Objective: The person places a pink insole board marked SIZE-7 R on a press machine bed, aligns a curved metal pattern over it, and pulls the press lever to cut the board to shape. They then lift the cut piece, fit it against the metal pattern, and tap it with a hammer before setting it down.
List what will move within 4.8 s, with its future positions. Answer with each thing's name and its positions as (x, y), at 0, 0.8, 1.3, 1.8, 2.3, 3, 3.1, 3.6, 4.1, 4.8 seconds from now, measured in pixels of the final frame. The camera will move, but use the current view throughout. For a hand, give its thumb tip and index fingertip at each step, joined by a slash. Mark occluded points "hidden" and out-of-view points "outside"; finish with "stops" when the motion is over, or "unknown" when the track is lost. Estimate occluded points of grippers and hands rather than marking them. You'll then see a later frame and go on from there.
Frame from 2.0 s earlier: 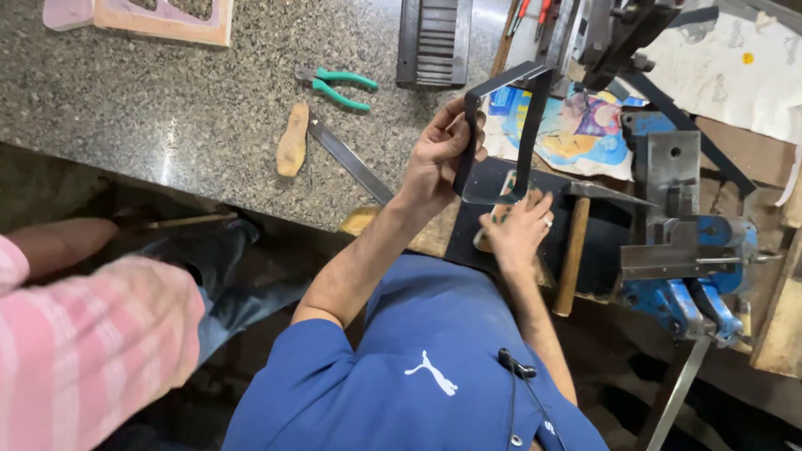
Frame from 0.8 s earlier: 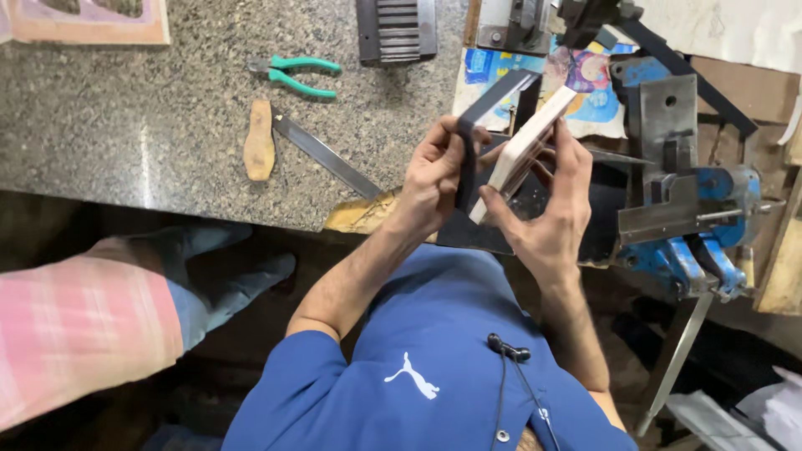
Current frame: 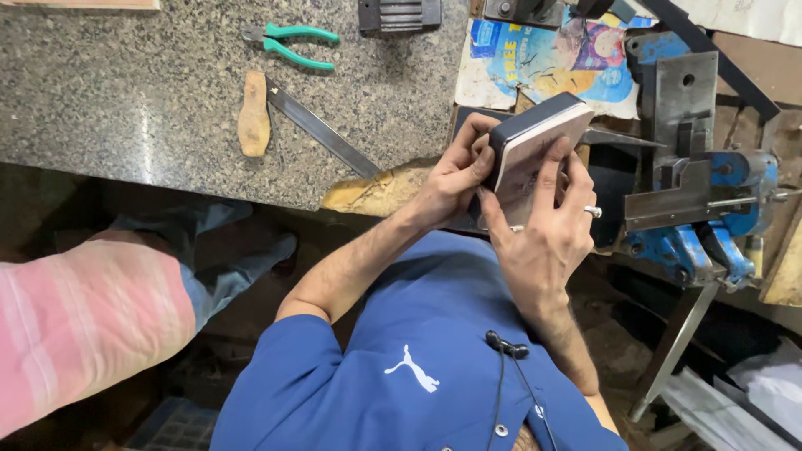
bent steel strip pattern: (520, 148) (527, 207) (512, 223) (512, 241) (512, 242) (494, 152) (483, 144) (480, 132) (546, 19) (551, 262)
pink board marked SIZE-7 R: (536, 165) (526, 226) (509, 234) (508, 255) (516, 253) (505, 183) (503, 187) (525, 191) stops
wooden-handled hammer: (586, 169) (586, 169) (586, 169) (586, 169) (586, 169) (586, 169) (586, 169) (598, 172) (651, 222) (709, 405)
left hand: (487, 150)/(503, 132) (498, 200)/(517, 173) (488, 195)/(488, 154) (485, 212)/(514, 190) (486, 218)/(504, 210) (489, 169)/(494, 161) (486, 172)/(493, 155) (472, 189)/(500, 186) (513, 100)/(553, 93) (506, 260)/(533, 269)
right hand: (481, 194)/(563, 137) (558, 229)/(574, 199) (512, 280)/(549, 219) (514, 299)/(545, 243) (526, 289)/(546, 239) (517, 214)/(508, 175) (493, 212)/(517, 176) (547, 208)/(582, 196) (571, 226)/(574, 215) (538, 317)/(531, 320)

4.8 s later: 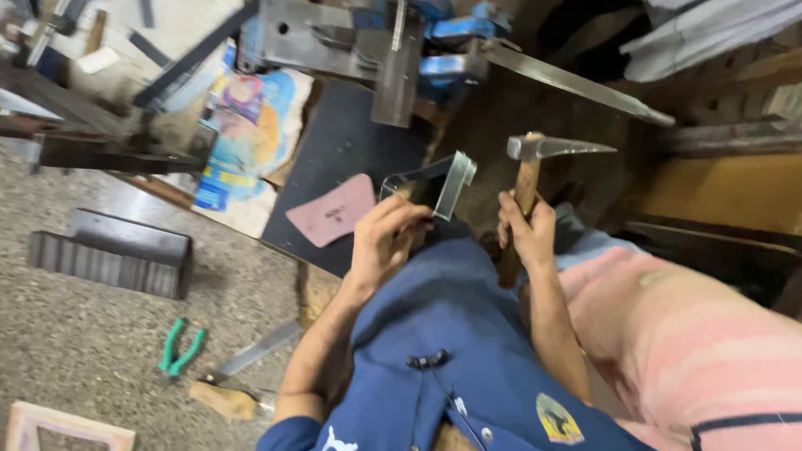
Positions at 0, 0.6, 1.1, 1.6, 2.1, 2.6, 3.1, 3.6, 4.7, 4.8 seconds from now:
bent steel strip pattern: (429, 188) (559, 191) (600, 161) (558, 143) (493, 120) (496, 125) (503, 124) (510, 121) stops
wooden-handled hammer: (525, 190) (688, 206) (659, 265) (635, 230) (585, 164) (584, 131) (581, 117) (570, 104) (565, 119) (571, 120)
left hand: (414, 228)/(426, 212) (549, 203)/(563, 198) (607, 175)/(616, 166) (561, 171)/(560, 162) (490, 146)/(485, 140) (490, 149)/(484, 144) (496, 147)/(489, 142) (502, 148)/(494, 140) stops
right hand: (502, 195)/(506, 199) (597, 246)/(597, 249) (590, 301)/(588, 303) (577, 275)/(577, 278) (548, 222)/(562, 213) (539, 204)/(564, 180) (537, 191)/(562, 162) (539, 181)/(562, 148) (538, 187)/(561, 152) (536, 187)/(558, 153)

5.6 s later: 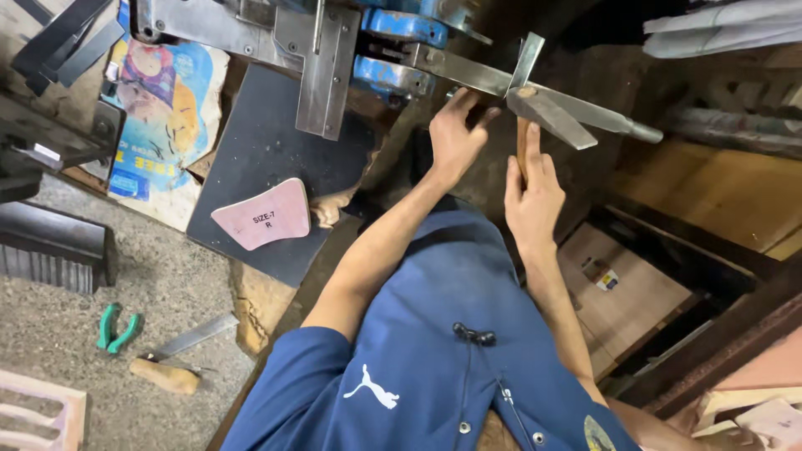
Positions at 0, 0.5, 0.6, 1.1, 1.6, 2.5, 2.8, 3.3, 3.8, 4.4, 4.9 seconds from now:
bent steel strip pattern: (508, 78) (513, 76) (513, 75) (520, 98) (503, 69) (423, 151) (288, 169) (259, 207) (233, 213) (233, 203) (240, 208)
pink board marked SIZE-7 R: (264, 215) (264, 215) (264, 215) (264, 215) (264, 215) (264, 215) (264, 215) (264, 215) (256, 182) (234, 205) (244, 219)
wooden-handled hammer: (528, 140) (551, 142) (534, 135) (606, 204) (584, 202) (554, 192) (401, 168) (334, 101) (286, 193) stops
left hand: (497, 109)/(483, 102) (500, 109)/(492, 96) (501, 105)/(490, 93) (499, 123)/(505, 117) (496, 99)/(491, 94) (416, 180)/(414, 172) (275, 196)/(275, 188) (249, 241)/(241, 217) (235, 250)/(230, 223) (257, 231)/(249, 217) (258, 239)/(251, 217)
right hand: (523, 163)/(549, 129) (526, 160)/(550, 128) (525, 160)/(551, 128) (586, 208)/(630, 178) (565, 210)/(602, 177) (536, 205)/(563, 164) (413, 184)/(393, 144) (356, 134)/(308, 104) (298, 248)/(240, 165) (301, 251)/(226, 195) (302, 254)/(240, 201)

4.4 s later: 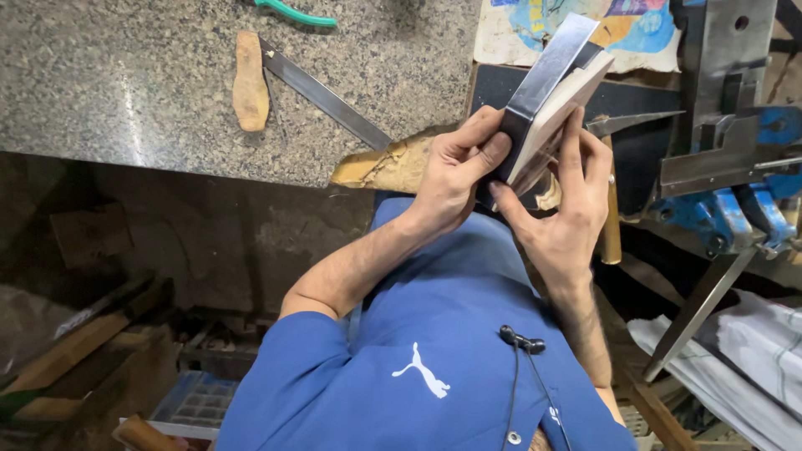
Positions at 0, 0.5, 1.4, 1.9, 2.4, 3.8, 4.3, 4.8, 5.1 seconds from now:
bent steel strip pattern: (533, 110) (531, 120) (564, 94) (663, 22) (586, 23) hidden (682, 51) (553, 22) (601, 58)
pink board marked SIZE-7 R: (558, 123) (555, 141) (567, 149) (567, 149) (567, 149) (567, 149) (539, 153) (658, 142) (675, 101)
long steel press lever: (697, 311) (697, 311) (697, 311) (612, 299) (583, 320) (607, 313) (704, 310) stops
left hand: (504, 141)/(518, 128) (501, 147)/(517, 130) (545, 151)/(558, 128) (658, 79)/(684, 67) (606, 65)/(626, 57) unknown
right hand: (495, 189)/(579, 117) (491, 191)/(570, 130) (572, 186)/(600, 168) (587, 333)/(600, 349) (585, 372)/(593, 385) (588, 362)/(596, 372) (513, 173)/(541, 143) (603, 156)/(695, 111) (567, 144)/(713, 82)

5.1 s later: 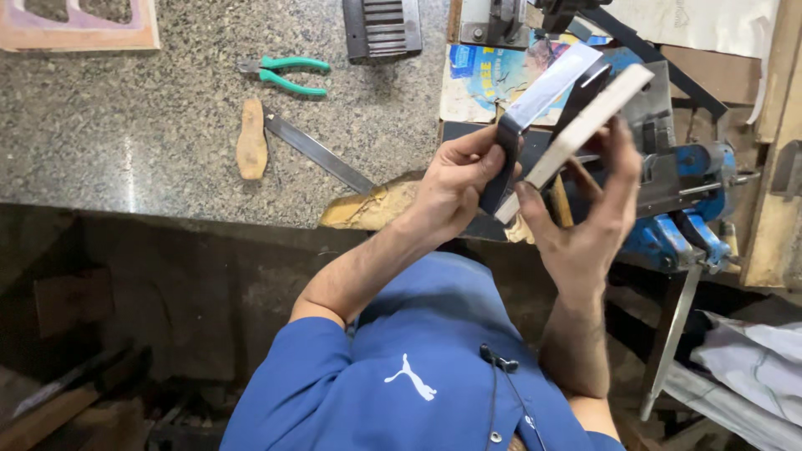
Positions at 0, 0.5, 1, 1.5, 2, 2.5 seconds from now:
bent steel strip pattern: (539, 123) (553, 146) (556, 153) (508, 158) (474, 164) (554, 235)
pink board marked SIZE-7 R: (576, 142) (564, 168) (576, 181) (550, 178) (526, 199) (526, 199)
left hand: (495, 151)/(511, 126) (519, 167)/(537, 146) (512, 168)/(531, 145) (490, 168)/(495, 153) (484, 185)/(480, 167) (509, 251)/(544, 231)
right hand: (519, 188)/(618, 134) (506, 200)/(585, 153) (512, 206)/(573, 173) (514, 203)/(562, 171) (507, 211)/(511, 192) (585, 252)/(583, 240)

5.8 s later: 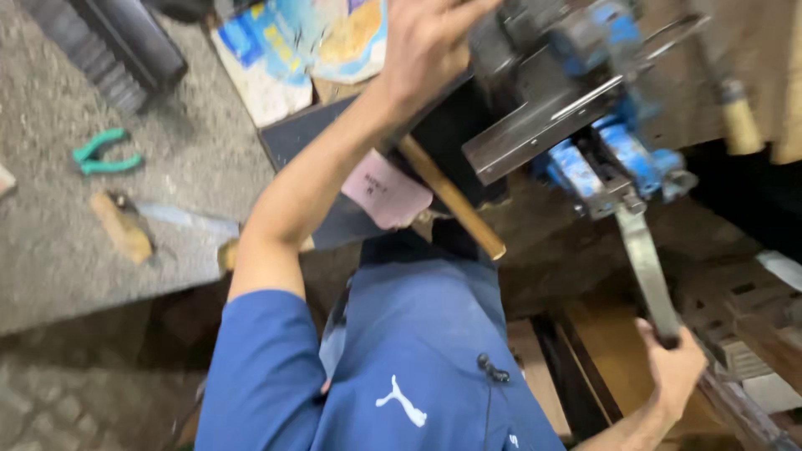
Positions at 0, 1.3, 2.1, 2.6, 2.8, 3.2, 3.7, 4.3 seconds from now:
bent steel strip pattern: hidden (366, 105) (321, 127) (333, 114) (341, 115) (325, 137) (349, 120) (365, 176)
pink board marked SIZE-7 R: (383, 188) (383, 188) (394, 141) (385, 147) (362, 132) (371, 131) (373, 133) (390, 189)
long steel press lever: (645, 269) (603, 303) stops
left hand: (459, 28)/outside (368, 128)/(369, 123) (285, 150)/(307, 154) (304, 149)/(319, 157) (309, 157)/(330, 160) (298, 183)/(329, 187) (316, 154)/(341, 128) (319, 162)/(347, 136)
right hand: (644, 322)/(665, 321) (390, 170)/(385, 156) (375, 211)/(433, 102) (350, 205)/(399, 120) (346, 199)/(388, 115) (346, 199)/(383, 109) (349, 191)/(369, 116) (420, 213)/(436, 144)

